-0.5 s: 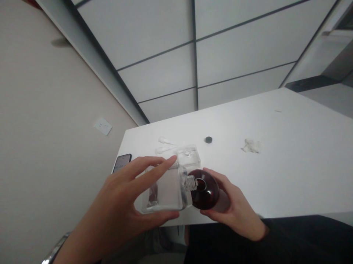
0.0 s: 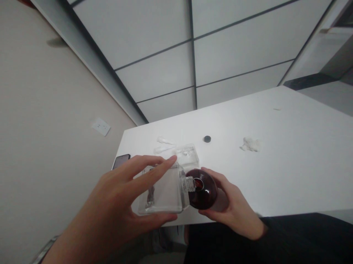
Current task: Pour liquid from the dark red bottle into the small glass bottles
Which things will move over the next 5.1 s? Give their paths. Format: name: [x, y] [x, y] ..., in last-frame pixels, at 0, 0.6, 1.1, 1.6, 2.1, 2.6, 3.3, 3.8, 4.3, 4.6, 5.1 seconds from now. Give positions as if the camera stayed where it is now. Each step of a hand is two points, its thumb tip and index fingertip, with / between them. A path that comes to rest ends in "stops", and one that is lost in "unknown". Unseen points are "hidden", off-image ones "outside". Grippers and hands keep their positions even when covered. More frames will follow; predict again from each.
square clear glass bottle: [163, 190] [163, 190] [162, 190] [163, 190] [163, 189] [164, 189] [165, 185] [167, 184] [168, 184] [169, 183] [171, 183]
left hand: [171, 209]/[176, 158] [171, 209]/[175, 157] [171, 209]/[173, 163] [167, 201]/[173, 168] [170, 204]/[174, 169] [172, 205]/[177, 171] [169, 200]/[169, 163] [170, 195]/[164, 162] [173, 196]/[168, 165] [176, 200]/[168, 166] [181, 202]/[172, 162]

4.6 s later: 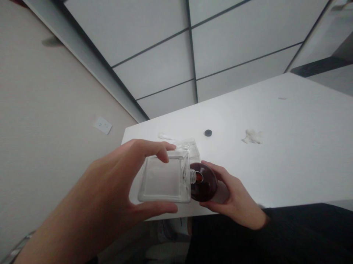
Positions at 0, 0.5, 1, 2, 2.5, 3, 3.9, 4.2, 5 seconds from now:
dark red bottle: [206, 184] [207, 184] [207, 183] [208, 184] [209, 185] [211, 185] [214, 188] [217, 192] [224, 195]
square clear glass bottle: [167, 177] [168, 177] [172, 179] [181, 182] [193, 182] [209, 187] [234, 209] hidden hidden
left hand: [174, 193]/[164, 160] [179, 195]/[168, 156] [189, 203]/[178, 157] [188, 189]/[188, 162] [199, 191]/[198, 165] [196, 186]/[210, 174] [215, 188]/[229, 182] [222, 190]/[239, 189] [240, 195]/[272, 207]

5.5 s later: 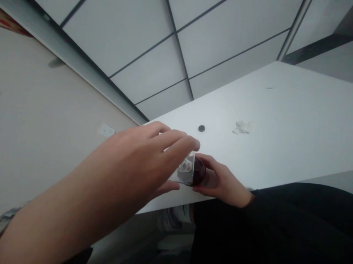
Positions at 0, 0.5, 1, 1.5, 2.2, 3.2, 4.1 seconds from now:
dark red bottle: [201, 173] [193, 171] [193, 172] [192, 173] [191, 173] [195, 165] [198, 163]
square clear glass bottle: [184, 169] [155, 166] [163, 161] [163, 159] [160, 155] stops
square clear glass bottle: hidden [183, 147] [183, 147] [183, 147] [181, 143] [222, 139] [216, 146]
left hand: [190, 171]/[189, 153] [165, 179]/[161, 148] [164, 170]/[157, 153] [162, 168]/[154, 151] [190, 206]/[171, 160] [199, 187]/[180, 151] [200, 188]/[185, 148]
right hand: [192, 187]/[191, 156] [191, 186]/[190, 157] [193, 186]/[192, 157] [208, 174]/[200, 149] [183, 157]/[180, 133] [212, 152]/[217, 115] [209, 160]/[209, 126]

